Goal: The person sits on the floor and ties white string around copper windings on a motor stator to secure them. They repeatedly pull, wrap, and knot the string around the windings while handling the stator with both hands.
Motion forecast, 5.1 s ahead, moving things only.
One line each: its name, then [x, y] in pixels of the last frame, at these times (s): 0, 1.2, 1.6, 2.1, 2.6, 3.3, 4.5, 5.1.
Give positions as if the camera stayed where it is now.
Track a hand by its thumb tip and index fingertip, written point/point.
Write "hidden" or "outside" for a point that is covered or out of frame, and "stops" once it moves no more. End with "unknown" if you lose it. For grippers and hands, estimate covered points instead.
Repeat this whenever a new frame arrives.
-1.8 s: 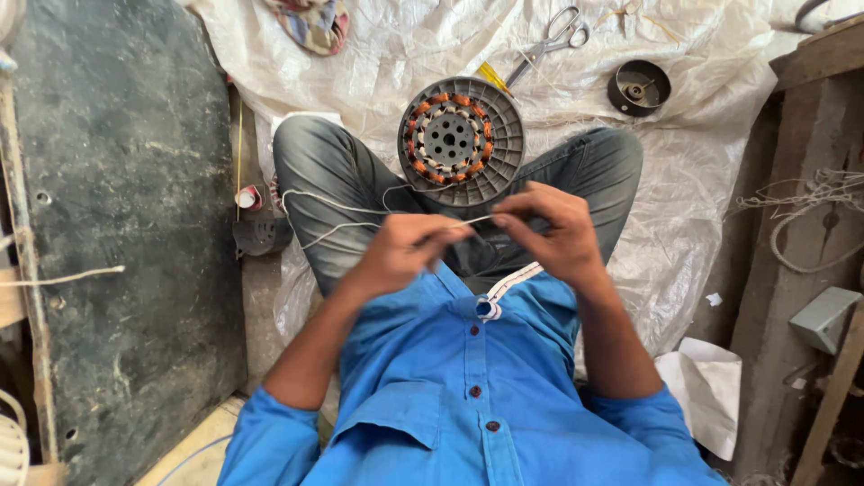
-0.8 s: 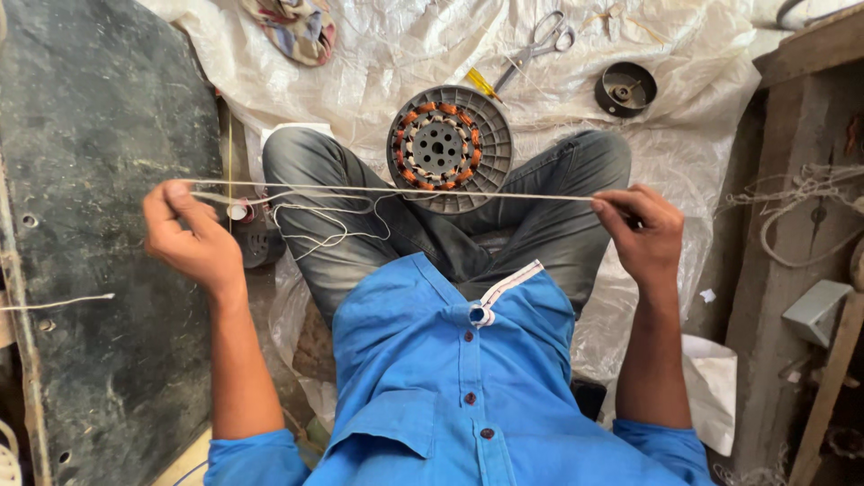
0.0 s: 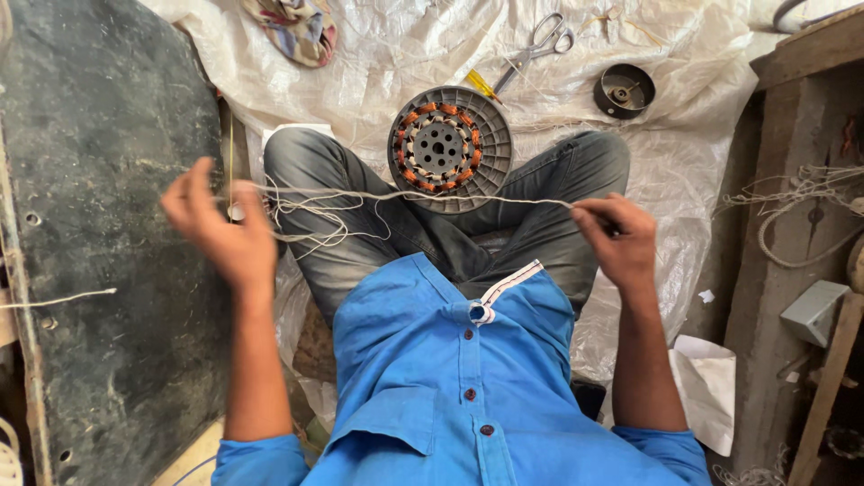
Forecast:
white string: [351, 203] [381, 234] [339, 221] [327, 223] [330, 221] [320, 221] stops
left hand: [238, 181]/[214, 170] [379, 245]/[369, 250] [412, 234]/[408, 224] [447, 241]/[442, 231] [439, 225]/[431, 223] [440, 207]/[426, 193] [426, 211]/[427, 197] [423, 210]/[423, 199]
right hand: [573, 208]/[576, 200] [635, 178]/[638, 170] [552, 186]/[550, 171] [465, 241]/[459, 229] [468, 236]/[471, 223] [473, 171]/[474, 163] [458, 170]/[457, 163] [456, 169]/[456, 164]

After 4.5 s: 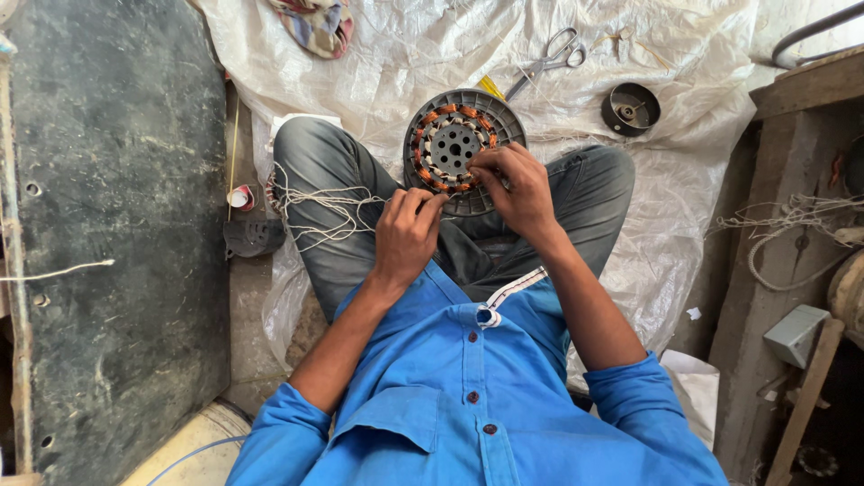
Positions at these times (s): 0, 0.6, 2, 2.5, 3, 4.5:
white string: [331, 212] [329, 215] [358, 218] [384, 225] [390, 221] [436, 215]
left hand: [440, 209]/[442, 195] [437, 208]/[439, 196] [468, 271]/[475, 276] [428, 226]/[448, 235] [460, 227]/[466, 228] [433, 222]/[428, 217]
right hand: [476, 170]/[476, 163] [473, 169]/[473, 164] [483, 334]/[480, 309] [618, 247]/[603, 225] [499, 223]/[514, 195] [731, 185]/[742, 175]

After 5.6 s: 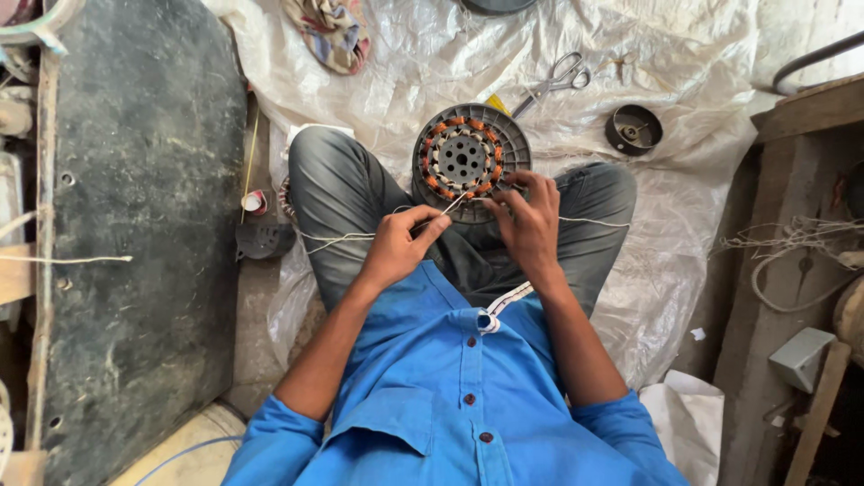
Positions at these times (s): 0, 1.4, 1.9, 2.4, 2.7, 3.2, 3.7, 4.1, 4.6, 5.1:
white string: [452, 207] [488, 208] [522, 208] [481, 196] [471, 174] [463, 172] [472, 188] [476, 273] [479, 283] [481, 282]
left hand: [448, 218]/[445, 215] [438, 202]/[449, 197] [436, 155]/[440, 131] [456, 208]/[454, 188] [454, 202]/[448, 183] [452, 203]/[461, 187] stops
right hand: [487, 210]/[498, 203] [518, 219]/[523, 206] [468, 216]/[470, 207] [470, 222]/[472, 213] [461, 197]/[460, 187] [464, 178]/[470, 170] [474, 213]/[486, 202] [492, 345]/[499, 331] [471, 218]/[470, 210] [465, 231]/[458, 232]

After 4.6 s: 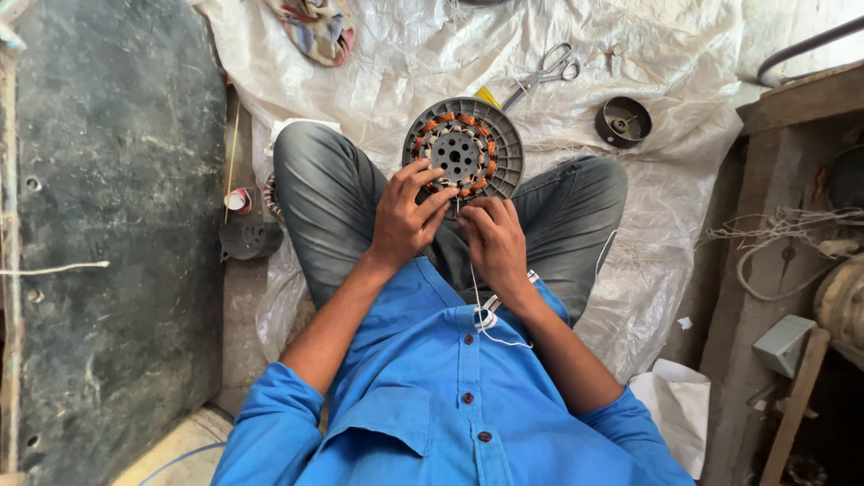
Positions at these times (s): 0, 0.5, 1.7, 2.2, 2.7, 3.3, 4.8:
white string: [475, 283] [477, 282] [496, 269] [541, 271] [447, 206] [373, 194] [387, 203]
left hand: [447, 202]/[454, 186] [453, 201]/[453, 189] [471, 275]/[471, 263] [476, 292]/[474, 243] [294, 208]/[291, 199] [206, 159]/[217, 159] [425, 229]/[407, 184]
right hand: [466, 217]/[465, 210] [460, 230]/[452, 230] [537, 274]/[527, 275] [490, 273]/[489, 265] [600, 198]/[606, 195] [567, 207]/[571, 197] [499, 242]/[502, 232]

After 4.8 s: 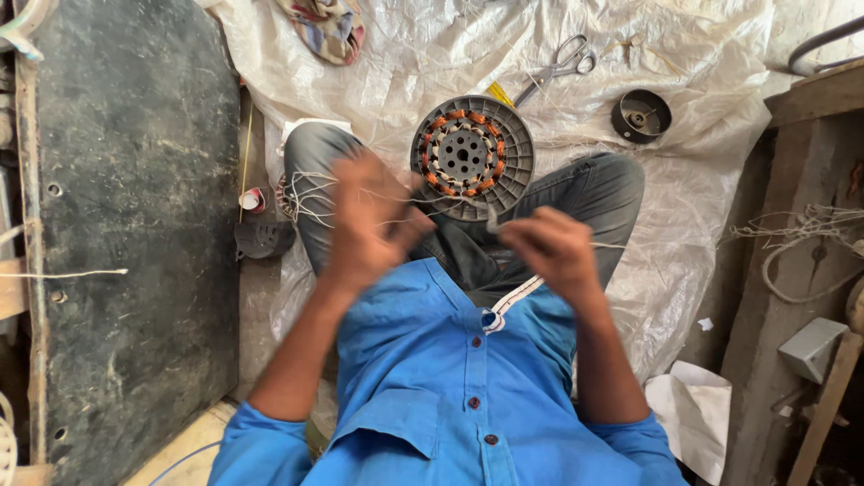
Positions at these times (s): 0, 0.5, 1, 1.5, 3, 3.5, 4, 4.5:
white string: [391, 203] [374, 195] [384, 195] [346, 205] [343, 197] stops
left hand: [428, 228]/[410, 183] [309, 166]/[284, 139] [311, 162]/[332, 190] [471, 243]/[476, 226] [465, 224]/[472, 223] [474, 227]/[466, 223] [463, 208]/[456, 201] [456, 217]/[450, 212]
right hand: [505, 240]/[507, 230] [570, 204]/[575, 196] [571, 212]/[574, 200] [489, 235]/[492, 220] [482, 248]/[480, 235] [489, 228]/[491, 222] [493, 180]/[495, 177] [494, 172]/[500, 169]

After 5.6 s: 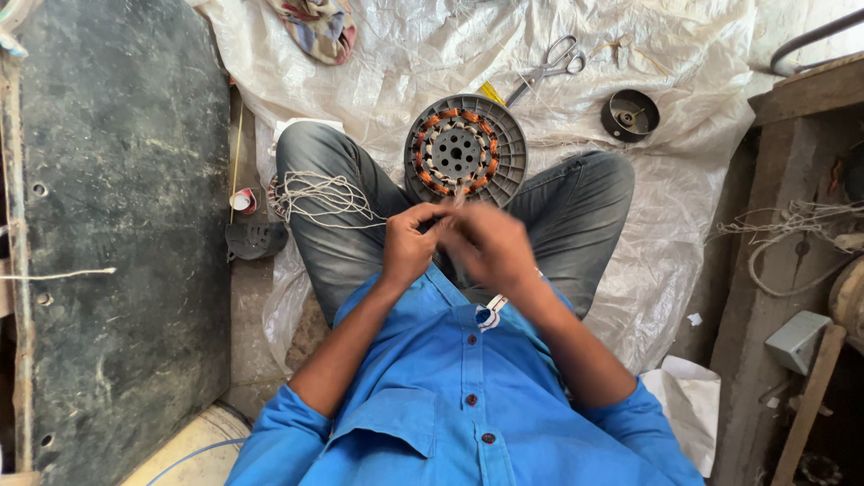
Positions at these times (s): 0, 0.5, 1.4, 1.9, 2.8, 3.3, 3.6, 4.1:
white string: [331, 201] [351, 208] [367, 209] [431, 211] [449, 207] [449, 199] stops
left hand: [460, 220]/[458, 209] [465, 275]/[471, 273] [450, 220]/[460, 228] [431, 220]/[435, 222] [446, 222]/[445, 220] [426, 217]/[424, 214] [438, 219]/[437, 216] [431, 224]/[427, 221]
right hand: [441, 236]/[445, 210] [487, 250]/[479, 227] [477, 215]/[490, 196] [735, 178]/[753, 176] [505, 216]/[517, 197] [705, 173]/[715, 167] [488, 212]/[499, 203] [576, 195]/[593, 178]

